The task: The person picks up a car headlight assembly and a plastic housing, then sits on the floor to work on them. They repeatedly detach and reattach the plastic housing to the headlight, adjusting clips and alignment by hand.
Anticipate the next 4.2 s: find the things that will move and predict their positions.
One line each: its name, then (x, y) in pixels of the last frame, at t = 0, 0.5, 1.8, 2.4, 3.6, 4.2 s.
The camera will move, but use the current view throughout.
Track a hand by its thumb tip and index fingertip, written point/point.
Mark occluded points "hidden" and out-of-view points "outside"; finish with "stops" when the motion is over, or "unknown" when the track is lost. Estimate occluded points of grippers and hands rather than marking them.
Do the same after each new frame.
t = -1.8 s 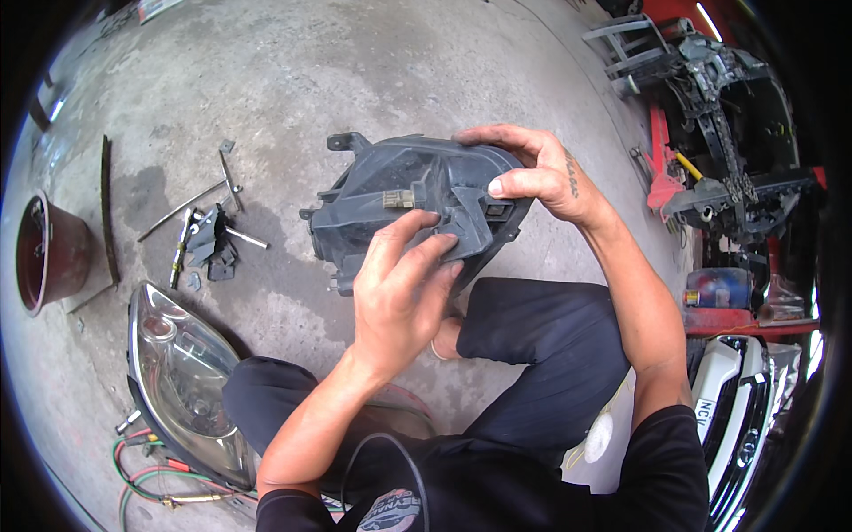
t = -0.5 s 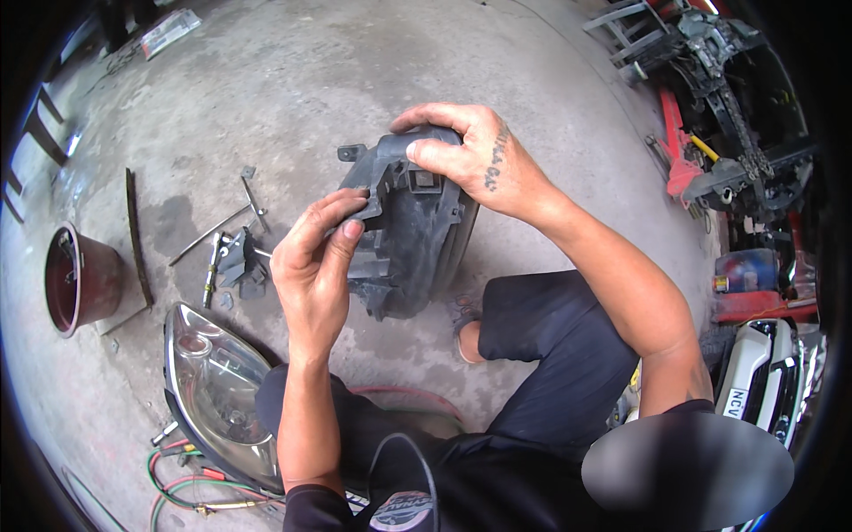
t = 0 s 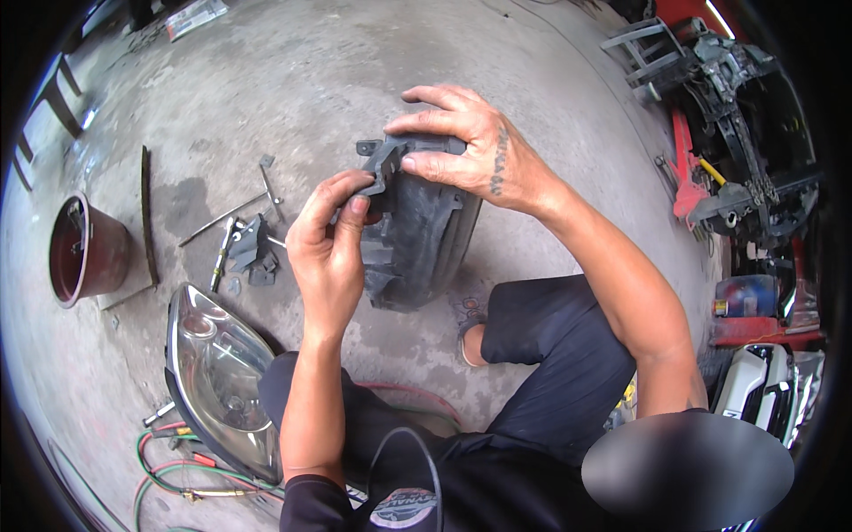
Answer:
headlight assembly with dark grey casing: (415, 223) (395, 226) (383, 229) (388, 227) (400, 235) (407, 234)
small dark plastic housing bracket: (382, 166) (366, 155) (361, 146) (369, 158) (388, 188) (386, 177)
left hand: (363, 198)/(366, 180) (348, 173)/(356, 153) (332, 168)/(341, 149) (349, 184)/(353, 163) (378, 224)/(363, 214) (370, 206)/(358, 200)
right hand: (410, 162)/(400, 130) (404, 149)/(392, 128) (397, 140)/(377, 120) (403, 146)/(376, 125) (434, 185)/(399, 160) (417, 188)/(398, 149)

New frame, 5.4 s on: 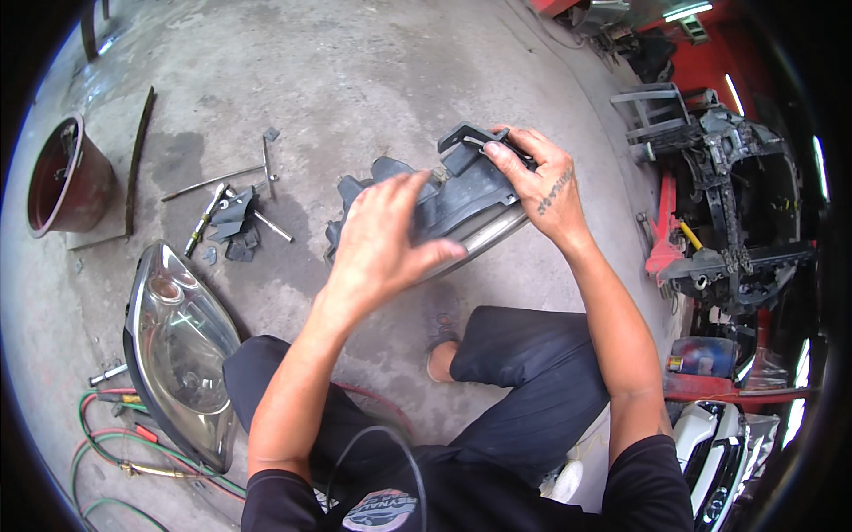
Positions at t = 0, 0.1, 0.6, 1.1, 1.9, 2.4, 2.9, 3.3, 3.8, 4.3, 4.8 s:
headlight assembly with dark grey casing: (433, 219) (434, 219) (450, 232) (458, 246) stops
small dark plastic housing bracket: (469, 141) (474, 140) (514, 160) (534, 203) (543, 208) (530, 214) stops
left hand: (454, 246)/(419, 168) (458, 264)/(435, 175) (462, 287)/(490, 210) (459, 298)/(502, 236) (457, 296)/(502, 242) (456, 294)/(502, 239) (456, 291)/(500, 236) (455, 292)/(499, 237) (454, 292)/(499, 235) (456, 292)/(498, 238) (455, 294)/(498, 242)
right hand: (487, 152)/(494, 135) (494, 151)/(501, 136) (524, 175)/(529, 168) (550, 225)/(548, 210) (560, 229)/(558, 211) (550, 232)/(550, 215) (548, 225)/(549, 209) (546, 225)/(543, 208) (549, 225)/(546, 214) (545, 227)/(548, 217) (543, 230)/(550, 223)

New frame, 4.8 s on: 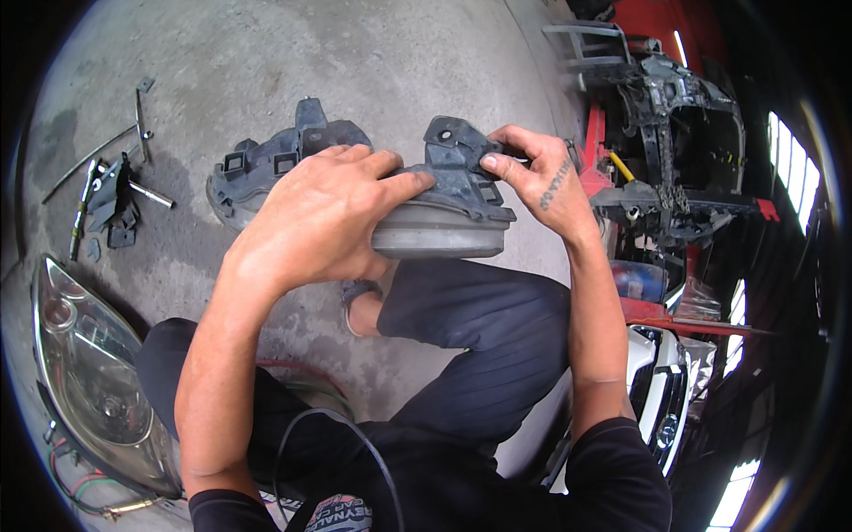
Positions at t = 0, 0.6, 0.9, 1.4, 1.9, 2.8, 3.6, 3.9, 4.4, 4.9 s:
headlight assembly with dark grey casing: (365, 196) (363, 194) (372, 205) (384, 219) (392, 263) (394, 269) (390, 271) (387, 268) (382, 266) (379, 266)
small dark plastic housing bracket: (462, 138) (456, 142) (455, 162) (461, 183) (464, 202) (461, 202) (462, 203) stops
left hand: (365, 251)/(420, 178) (353, 264)/(412, 182) (355, 276)/(411, 198) (365, 285)/(428, 218) (398, 324)/(434, 250) (423, 198)/(434, 176) (428, 197)/(437, 180) (431, 199)/(438, 179) stops
right hand: (481, 160)/(487, 152) (486, 163)/(474, 145) (485, 189)/(473, 165) (487, 211)/(477, 188) (490, 225)/(482, 202) (494, 226)/(481, 207) (488, 228)/(483, 204) (485, 227)/(482, 202) (481, 231)/(481, 218) (491, 227)/(485, 217)

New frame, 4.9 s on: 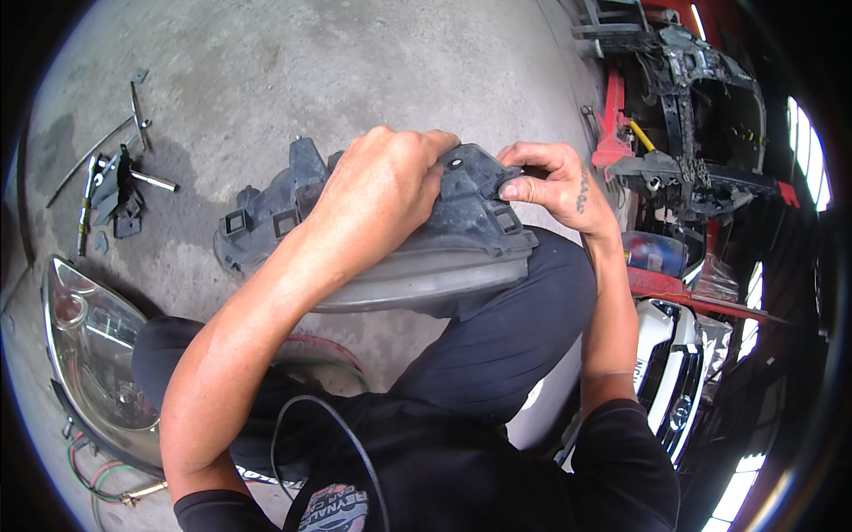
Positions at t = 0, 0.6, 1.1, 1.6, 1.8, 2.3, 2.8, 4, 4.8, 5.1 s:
left hand: (434, 168)/(442, 144) (435, 170)/(444, 146) (435, 169)/(443, 148) (437, 160)/(443, 140) (439, 164)/(442, 147) (434, 171)/(436, 160) (433, 172)/(430, 163) (432, 182)/(430, 165) (454, 178)/(459, 148) (462, 176)/(465, 152)

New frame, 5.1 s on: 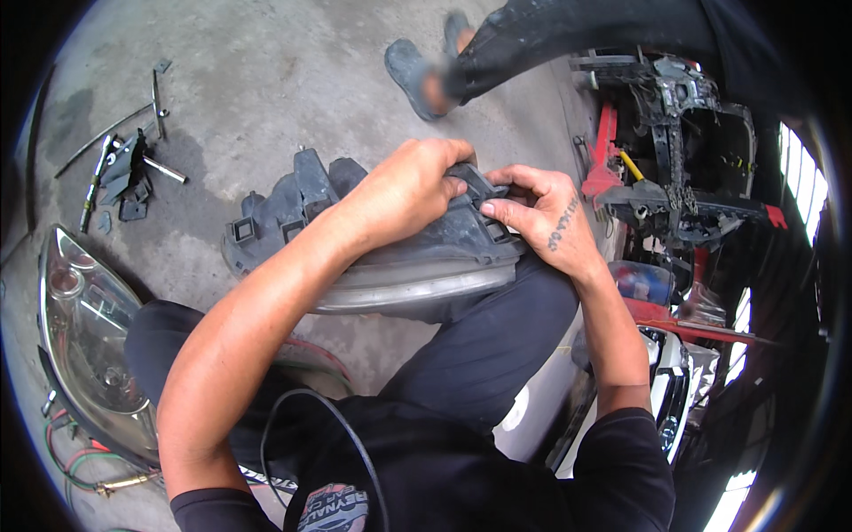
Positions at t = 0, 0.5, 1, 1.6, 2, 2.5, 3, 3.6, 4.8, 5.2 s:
left hand: (461, 186)/(464, 166) (463, 184)/(464, 170) (464, 183)/(468, 169) (460, 183)/(461, 170) (462, 183)/(461, 170) (464, 183)/(463, 169) (463, 182)/(461, 168) (460, 183)/(458, 168) (442, 223)/(449, 194) (436, 213)/(427, 188)

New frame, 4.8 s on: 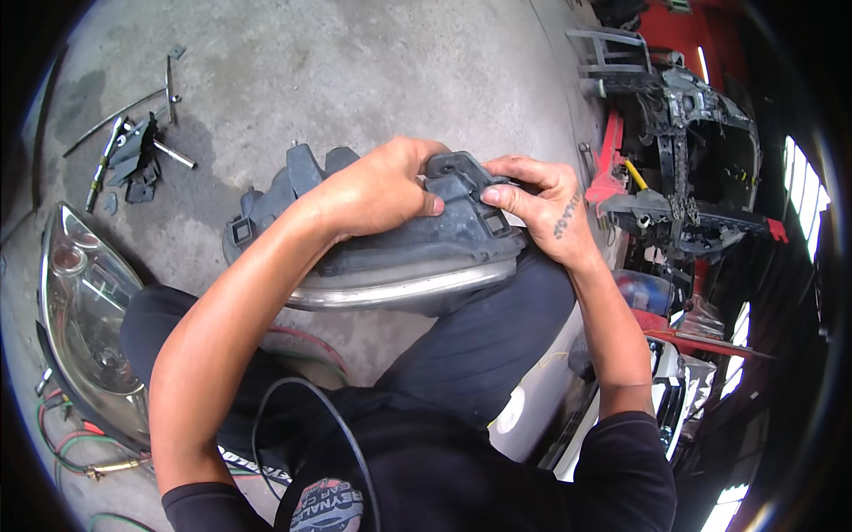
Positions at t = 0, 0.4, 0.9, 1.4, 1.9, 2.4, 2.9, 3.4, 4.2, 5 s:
left hand: (448, 207)/(455, 181) (442, 198)/(435, 174) (442, 194)/(429, 180) (439, 188)/(426, 175) (438, 190)/(424, 178) (442, 186)/(434, 169) (444, 188)/(440, 164) (444, 190)/(435, 172) (453, 185)/(447, 167) (450, 184)/(440, 169)
right hand: (485, 195)/(479, 177) (483, 188)/(477, 171) (482, 186)/(474, 171) (483, 183)/(472, 165) (481, 188)/(473, 168) (484, 185)/(480, 169) (487, 189)/(482, 173) (490, 188)/(483, 175) (500, 183)/(487, 168) (503, 181)/(493, 167)

